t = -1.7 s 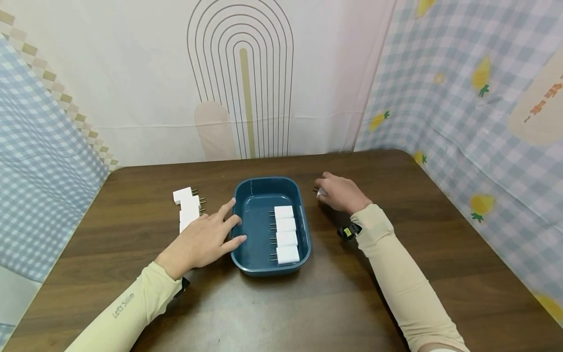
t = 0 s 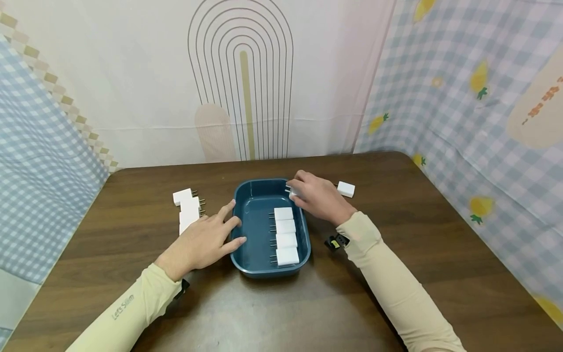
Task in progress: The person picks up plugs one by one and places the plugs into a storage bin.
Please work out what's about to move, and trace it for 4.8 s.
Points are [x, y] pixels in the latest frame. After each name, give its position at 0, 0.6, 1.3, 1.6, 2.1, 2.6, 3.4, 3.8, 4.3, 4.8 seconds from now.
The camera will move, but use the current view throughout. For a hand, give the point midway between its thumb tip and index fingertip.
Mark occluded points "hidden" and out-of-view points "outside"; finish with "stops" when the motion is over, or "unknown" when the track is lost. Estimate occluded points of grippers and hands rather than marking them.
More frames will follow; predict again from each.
white plug: [294, 193] [286, 197] [284, 199] [284, 200] [282, 200] [280, 200] [279, 203] stops
right hand: [291, 191] [282, 194] [280, 200] [280, 200] [279, 200] [278, 200] [277, 202] stops

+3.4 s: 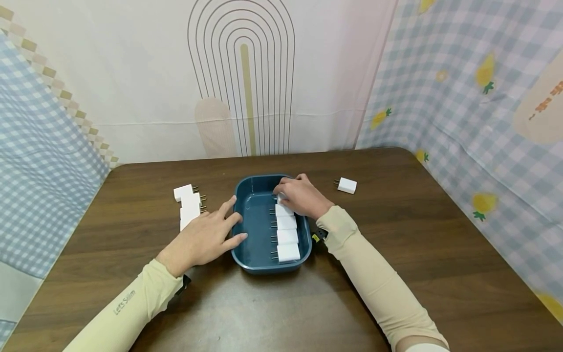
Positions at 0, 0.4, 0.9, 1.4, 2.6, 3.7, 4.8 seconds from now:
white plug: [347, 186] [347, 186] [347, 186] [347, 186] [347, 186] [342, 183] [334, 180]
right hand: [278, 199] [278, 199] [278, 200] [278, 203] [301, 175] [343, 183] [336, 179]

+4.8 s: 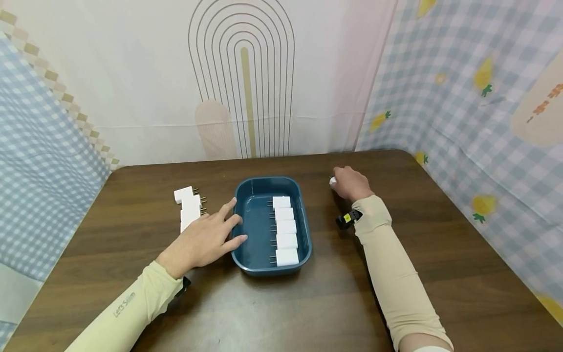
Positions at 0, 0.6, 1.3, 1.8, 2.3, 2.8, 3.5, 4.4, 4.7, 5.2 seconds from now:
white plug: [334, 182] [320, 177] [307, 178] [298, 178] [288, 181] [283, 186] [281, 188] stops
right hand: [336, 181] [321, 177] [305, 179] [295, 178] [284, 179] [279, 186] stops

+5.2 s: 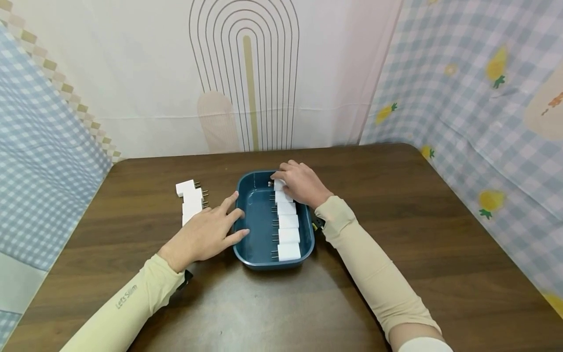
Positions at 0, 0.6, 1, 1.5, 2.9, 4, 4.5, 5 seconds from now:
left hand: [248, 223] [248, 223] [249, 223] [249, 223] [248, 223] [232, 209] [210, 215] [205, 230]
right hand: [278, 183] [279, 184] [279, 185] [279, 186] [279, 182] [285, 185] [286, 188] [287, 192]

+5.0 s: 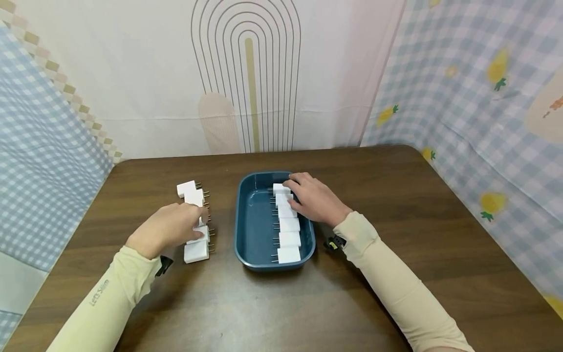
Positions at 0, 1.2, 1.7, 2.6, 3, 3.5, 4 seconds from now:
white plug: [196, 252] [201, 255] [203, 257] [208, 247] [206, 240] [210, 233] [229, 235]
left hand: [206, 231] [204, 255] [206, 259] [210, 252] [211, 241] [218, 232] [238, 233]
right hand: [288, 193] [289, 192] [292, 188] [298, 184] unknown

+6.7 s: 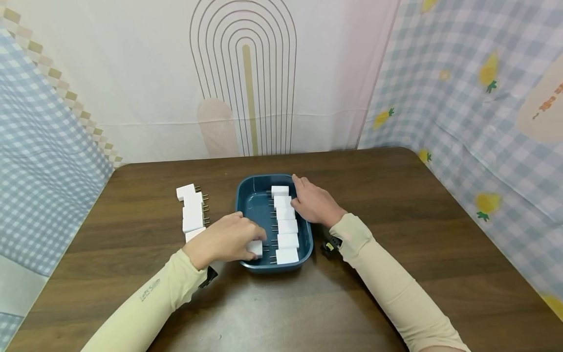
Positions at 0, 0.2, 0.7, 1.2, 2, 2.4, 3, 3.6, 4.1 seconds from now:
left hand: [264, 251] [264, 250] [264, 252] [264, 253] [267, 255] [267, 254] [252, 229] [223, 217] [210, 231]

